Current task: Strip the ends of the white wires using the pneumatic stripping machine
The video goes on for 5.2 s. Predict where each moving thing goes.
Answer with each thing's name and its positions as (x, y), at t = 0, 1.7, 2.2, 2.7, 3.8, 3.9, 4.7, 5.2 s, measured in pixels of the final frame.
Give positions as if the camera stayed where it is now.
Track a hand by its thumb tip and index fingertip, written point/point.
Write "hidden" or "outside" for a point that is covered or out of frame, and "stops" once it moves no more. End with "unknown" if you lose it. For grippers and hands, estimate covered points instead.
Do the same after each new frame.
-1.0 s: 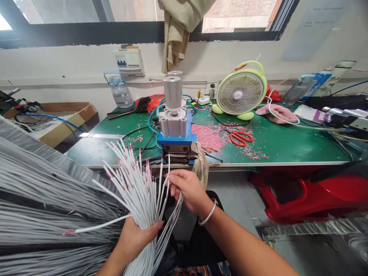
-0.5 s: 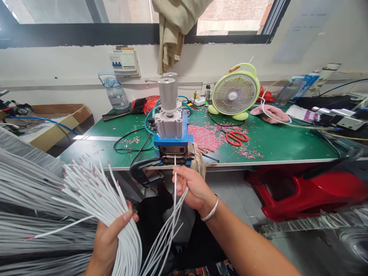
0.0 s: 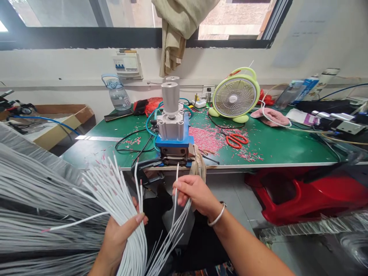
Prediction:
large bundle of white wires: (125, 215) (141, 214) (123, 215) hidden (142, 224) (135, 219) (143, 220) (128, 212)
small bunch of white wires: (175, 228) (172, 224) (169, 219) (173, 230) (172, 228) (172, 225) (170, 232) (172, 221)
left hand: (145, 212)/(137, 204) (158, 214)/(152, 208) (136, 208)/(130, 197) unknown
right hand: (177, 182)/(176, 188) (171, 174)/(167, 178) (178, 163)/(175, 166) (172, 178)/(166, 182) (172, 175)/(167, 182) (175, 168)/(170, 175) (166, 180)/(163, 184) (177, 161)/(174, 168)

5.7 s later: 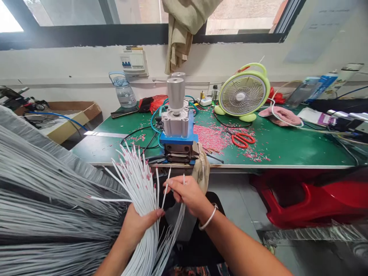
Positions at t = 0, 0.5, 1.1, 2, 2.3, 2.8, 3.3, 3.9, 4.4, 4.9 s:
large bundle of white wires: (146, 209) (129, 195) (143, 202) (135, 197) (140, 200) (141, 200) (133, 196) (138, 198) (137, 194) (134, 190)
small bunch of white wires: (175, 226) (175, 219) (179, 221) (179, 217) (180, 220) (181, 220) (177, 214) (182, 218) (180, 216) (181, 212)
left hand: (162, 208)/(156, 202) (137, 182)/(134, 175) (158, 198)/(151, 190) (147, 188)/(141, 180) (156, 196)/(149, 187) (156, 197)/(148, 187) (145, 185)/(138, 177) (154, 193)/(146, 181) (150, 187)/(144, 179) (147, 183)/(142, 177)
right hand: (170, 178)/(167, 186) (183, 158)/(182, 164) (179, 176)/(180, 183) (180, 169)/(184, 177) (179, 175)/(181, 181) (181, 169)/(179, 175) (183, 158)/(180, 163) (181, 174)/(178, 181) (184, 159)/(181, 165) (183, 162)/(181, 168)

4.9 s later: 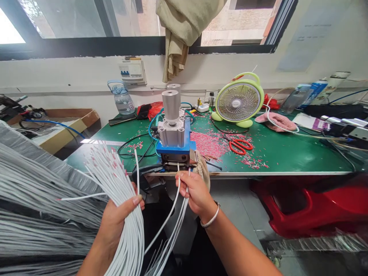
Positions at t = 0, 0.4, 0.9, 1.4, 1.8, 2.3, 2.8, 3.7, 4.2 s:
large bundle of white wires: (128, 203) (126, 203) (132, 207) (134, 210) (129, 204) (131, 205) (130, 203) (129, 229) outside
small bunch of white wires: (177, 226) (175, 226) (176, 233) (177, 235) (174, 228) (176, 236) (176, 230) (163, 257) (152, 271)
left hand: (141, 196)/(137, 188) (140, 194)/(134, 185) (147, 201)/(140, 193) (149, 205)/(142, 193) (143, 198)/(138, 189) (144, 201)/(139, 192) (142, 197)/(138, 191) (142, 229)/(138, 227) unknown
right hand: (180, 172)/(177, 178) (180, 168)/(176, 173) (177, 186)/(173, 195) (180, 179)/(176, 185) (180, 170)/(176, 176) (177, 186)/(173, 193) (180, 174)/(176, 178) (169, 202)/(164, 213) (164, 213)/(160, 226)

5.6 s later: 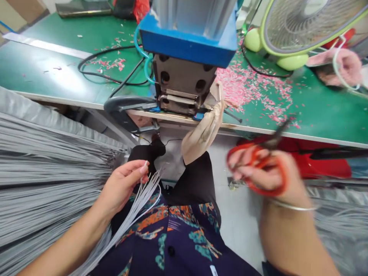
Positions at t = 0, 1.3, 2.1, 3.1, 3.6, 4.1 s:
red-handled scissors: hidden (175, 198) (174, 197) (249, 127) (271, 93) (271, 93)
left hand: (146, 169)/(147, 165) (157, 187)/(161, 184) (158, 186)/(161, 186) (142, 171)/(145, 167) unknown

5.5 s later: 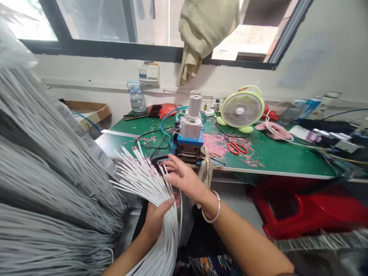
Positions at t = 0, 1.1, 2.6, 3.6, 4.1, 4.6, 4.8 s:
large bundle of white wires: (163, 203) (159, 182) (163, 181) (166, 181) (169, 182) (164, 178) (168, 181)
small bunch of white wires: hidden (180, 193) (188, 204) (188, 201) (187, 201) (185, 199) (190, 201)
left hand: (175, 198)/(174, 195) (158, 168)/(155, 166) (166, 180)/(162, 176) (169, 178)/(164, 175) (172, 180)/(168, 178) (163, 173)/(161, 170) (171, 179)/(166, 177)
right hand: (166, 182)/(167, 160) (191, 160)/(187, 163) (194, 166)/(192, 173) (196, 165)/(193, 170) (190, 164)/(186, 169) (195, 160)/(194, 167) (193, 170)/(192, 174)

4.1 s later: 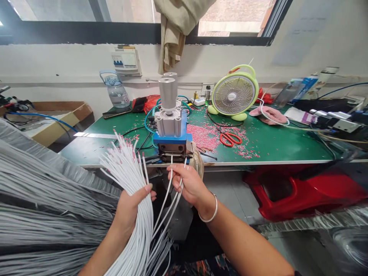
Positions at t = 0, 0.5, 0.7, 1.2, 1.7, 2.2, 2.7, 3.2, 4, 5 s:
large bundle of white wires: (140, 195) (134, 190) (139, 195) (135, 190) (140, 188) (150, 195) (137, 187) (144, 200) (129, 203) (131, 198)
left hand: (152, 186)/(148, 184) (140, 179)/(139, 176) (151, 185)/(146, 183) (142, 174)/(139, 173) (148, 178)/(143, 175) (162, 185)/(160, 179) (143, 172)/(140, 169) (156, 194)/(151, 188) (140, 194)/(135, 187) (138, 184)/(138, 180)
right hand: (172, 165)/(168, 170) (177, 159)/(178, 168) (176, 172)/(175, 177) (175, 161)/(173, 169) (177, 168)/(177, 174) (166, 171)/(164, 178) (175, 161)/(172, 168) (167, 171)/(163, 173) (176, 160)/(173, 165) (176, 161)/(175, 168)

